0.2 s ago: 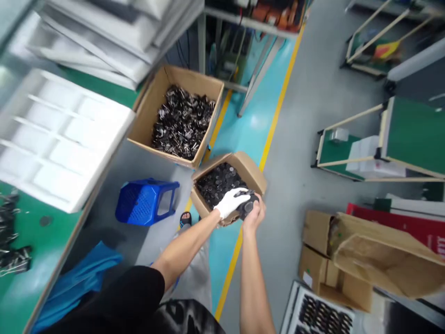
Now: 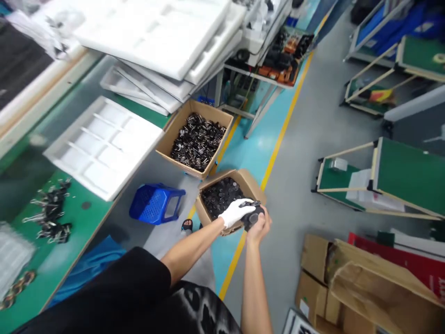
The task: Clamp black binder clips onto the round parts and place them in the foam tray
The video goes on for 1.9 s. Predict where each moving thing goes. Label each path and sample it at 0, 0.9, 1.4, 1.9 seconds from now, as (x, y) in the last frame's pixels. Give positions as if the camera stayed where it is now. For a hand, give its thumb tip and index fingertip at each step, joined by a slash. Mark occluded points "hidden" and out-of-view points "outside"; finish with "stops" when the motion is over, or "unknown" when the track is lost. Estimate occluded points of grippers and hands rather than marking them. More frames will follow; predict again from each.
handful of black round discs: (252, 215) (89, 175) (97, 169) (98, 170)
left hand: (256, 209)/(257, 205) (80, 169)/(88, 168) (93, 173)/(89, 173) (76, 180)/(75, 181)
right hand: (262, 215)/(260, 207) (88, 167)/(92, 166) (97, 164)/(100, 160) (122, 164)/(121, 157)

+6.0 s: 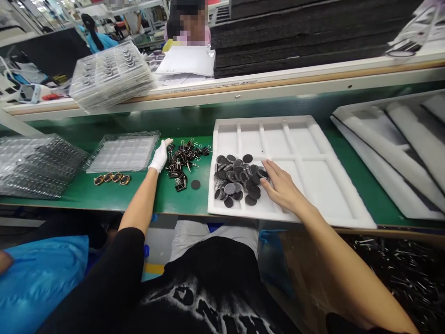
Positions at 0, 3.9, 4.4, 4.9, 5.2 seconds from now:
handful of black binder clips: hidden (386, 256) (442, 263) outside outside
left hand: (175, 144)/(174, 141) (406, 231)/(395, 250) outside outside outside
right hand: (259, 180)/(259, 162) (396, 249)/(411, 256) (437, 257)/outside outside outside

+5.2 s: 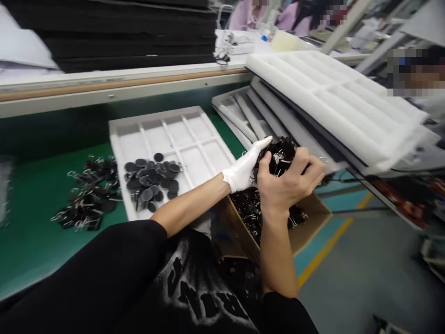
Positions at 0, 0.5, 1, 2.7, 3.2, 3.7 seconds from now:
handful of black binder clips: (280, 156) (59, 133) (65, 187) hidden hidden hidden
left hand: (271, 137)/(283, 153) (20, 114)/(68, 119) (46, 169)/(70, 176) (256, 193)/(259, 191) (273, 184)/(266, 193) (279, 192)/(265, 194)
right hand: (268, 154)/(292, 148) (45, 136)/(70, 114) (69, 182)/(80, 170) (269, 194)/(274, 193) (278, 202)/(282, 207) (271, 197)/(276, 201)

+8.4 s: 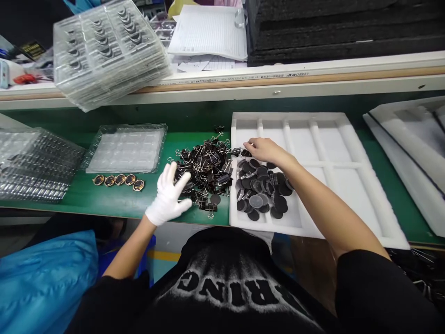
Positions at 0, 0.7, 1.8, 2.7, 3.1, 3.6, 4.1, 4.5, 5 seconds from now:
black binder clip: (245, 152) (225, 154) hidden hidden hidden hidden hidden hidden hidden
black binder clip: (220, 130) (220, 130) (209, 128) hidden hidden hidden hidden hidden hidden
black round disc: hidden hidden hidden (273, 163) (280, 156) (280, 158) (283, 159) (252, 159) (258, 159)
gold round watch case: (138, 185) (138, 185) (138, 185) (138, 185) (138, 189) (139, 183) (141, 177) (240, 163) (256, 160)
left hand: (193, 199)/(191, 173) (208, 216)/(206, 192) (208, 201)/(210, 187) (201, 199)/(195, 181) (146, 187)/(133, 187) (147, 185)/(135, 183) (146, 181)/(146, 184) (238, 167)/(230, 168) (253, 165)/(245, 162)
right hand: (244, 144)/(245, 149) (234, 153)/(225, 153) (218, 122)/(211, 126) (268, 164)/(271, 162) (277, 158)/(285, 152) (276, 163)/(286, 156) (277, 160)/(284, 156) (260, 165)/(256, 161) (258, 160)/(256, 155)

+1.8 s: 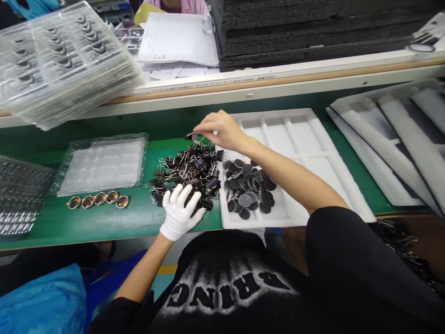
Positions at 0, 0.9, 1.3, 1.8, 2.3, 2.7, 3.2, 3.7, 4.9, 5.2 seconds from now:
black round disc: hidden (257, 162) (261, 155) (262, 158) (264, 158) (235, 162) (241, 161) (243, 168) (249, 172) (254, 167)
gold round watch case: (122, 201) (122, 201) (123, 207) (123, 200) (124, 194) (225, 168) (240, 162) (241, 167) (248, 171) (254, 166)
left hand: (199, 207)/(199, 194) (192, 207)/(184, 189) (132, 203)/(117, 205) (132, 201)/(118, 200) (130, 197)/(131, 201) (224, 171)/(216, 173) (238, 167)/(229, 165) (228, 159)/(213, 171) (239, 162)/(224, 175) (239, 163)/(222, 163)
right hand: (199, 129)/(192, 132) (252, 163)/(254, 162) (259, 157)/(265, 150) (259, 162)/(266, 155) (259, 160)/(265, 155) (243, 167)/(239, 165) (241, 162)/(239, 157) (243, 168)/(241, 163) (250, 172)/(244, 169) (254, 169)/(249, 164)

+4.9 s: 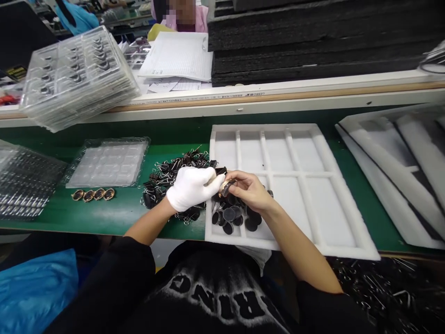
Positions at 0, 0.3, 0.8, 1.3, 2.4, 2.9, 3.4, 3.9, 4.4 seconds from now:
black round disc: (228, 187) (234, 183) (237, 178) (243, 175) (248, 171) (236, 180) (243, 174) (244, 187) (243, 174)
gold round watch case: (225, 186) (235, 180) (235, 173) (242, 169) (249, 169) (238, 176) (243, 170) (249, 185) (248, 177)
black binder clip: (220, 172) (225, 171) (224, 172) (229, 180) (250, 164) (228, 170) hidden hidden hidden
black binder clip: hidden hidden hidden hidden hidden (216, 170) (221, 168) (232, 184) (234, 173)
left hand: (221, 175)/(205, 186) (223, 176)/(208, 174) (220, 178)/(207, 177) (227, 188)/(210, 189) (217, 161)/(207, 164) (219, 165)/(209, 178) (216, 171)/(202, 178) (226, 184)/(208, 185) (242, 166)/(233, 173)
right hand: (227, 187)/(225, 183) (232, 184)/(231, 179) (236, 178)/(234, 174) (242, 176)/(241, 173) (252, 157)/(246, 161) (232, 183)/(226, 183) (235, 178)/(233, 180) (232, 194)/(234, 193) (248, 171)/(242, 157)

